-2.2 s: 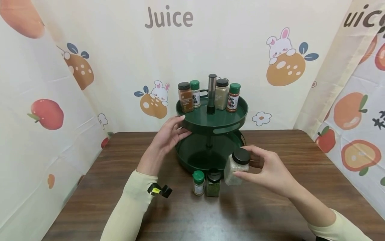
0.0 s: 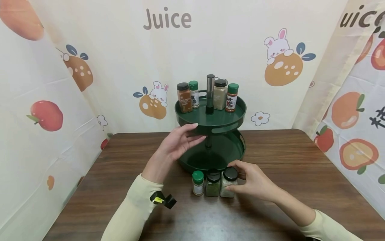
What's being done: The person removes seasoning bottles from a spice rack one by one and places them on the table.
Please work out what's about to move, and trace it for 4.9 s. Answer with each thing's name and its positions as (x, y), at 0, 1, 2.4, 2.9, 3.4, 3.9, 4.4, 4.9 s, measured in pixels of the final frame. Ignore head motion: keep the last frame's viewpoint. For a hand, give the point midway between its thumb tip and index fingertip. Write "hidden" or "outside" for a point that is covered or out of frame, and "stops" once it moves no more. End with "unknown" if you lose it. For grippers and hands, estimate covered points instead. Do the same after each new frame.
left hand: (194, 123) (180, 114) (185, 116) (182, 114) (194, 120) (182, 115) stops
right hand: (227, 181) (227, 181) (227, 181) (227, 180) (227, 181) (227, 181) (227, 181) (232, 171)

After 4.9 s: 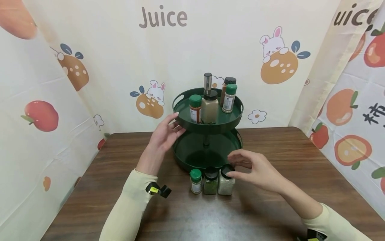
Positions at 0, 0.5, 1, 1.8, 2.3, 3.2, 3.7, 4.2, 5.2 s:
black-lidded jar of beige powder: (209, 107) (209, 107) (209, 107) (209, 108) (209, 108) (215, 98) (229, 97) (243, 125) (247, 158)
right hand: (229, 168) (239, 135) (228, 107) (211, 100) (207, 103) (213, 94) (228, 94) (243, 125) (247, 158)

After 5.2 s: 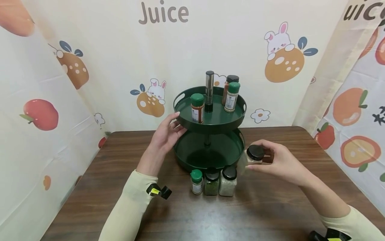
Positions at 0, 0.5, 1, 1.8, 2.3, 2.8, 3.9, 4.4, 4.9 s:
black-lidded jar of beige powder: (250, 160) (246, 168) (245, 173) (242, 175) (239, 180) stops
right hand: (250, 160) (246, 168) (243, 174) (242, 174) (247, 168) (259, 155) (237, 121) (216, 105) (199, 101)

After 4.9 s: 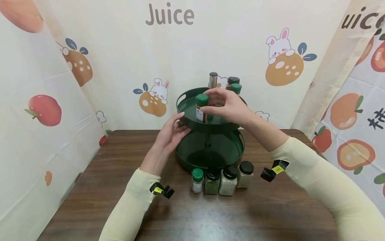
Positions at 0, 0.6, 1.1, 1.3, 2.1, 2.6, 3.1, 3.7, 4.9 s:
green-capped bottle of red spice: (202, 108) (201, 108) (201, 104) (203, 100) (201, 128) (202, 159) (204, 167) (200, 183) (197, 200)
left hand: (183, 111) (183, 111) (183, 111) (183, 112) (184, 112) (184, 112) (184, 112) (184, 112) (199, 118)
right hand: (203, 101) (198, 104) (198, 99) (199, 93) (197, 123) (200, 155) (202, 165) (197, 182) (193, 203)

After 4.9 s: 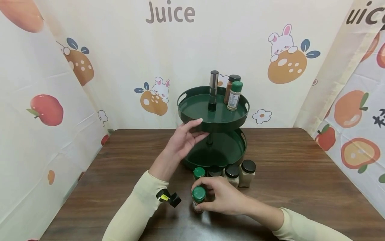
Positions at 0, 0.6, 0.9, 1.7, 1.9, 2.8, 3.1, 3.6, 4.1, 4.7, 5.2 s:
left hand: (200, 117) (190, 114) (185, 112) (202, 120) (199, 117) (189, 113) (199, 119) (193, 116) (185, 112) (188, 115) (191, 116)
right hand: (194, 203) (193, 203) (193, 204) (193, 204) (193, 204) (193, 204) (193, 204) (193, 204) (193, 203) (206, 181) (231, 150)

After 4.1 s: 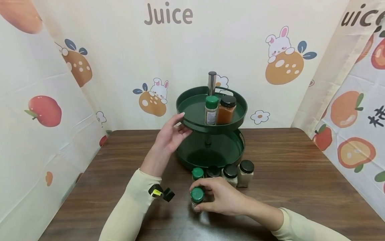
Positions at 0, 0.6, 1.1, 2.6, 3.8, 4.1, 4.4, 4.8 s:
black-lidded jar of orange powder: (226, 110) (226, 110) (226, 110) (226, 111) (233, 97) (233, 104) (233, 118) (232, 140)
right hand: (192, 203) (204, 181) (229, 150) (224, 107) (233, 88) (232, 96) (231, 111) (230, 136)

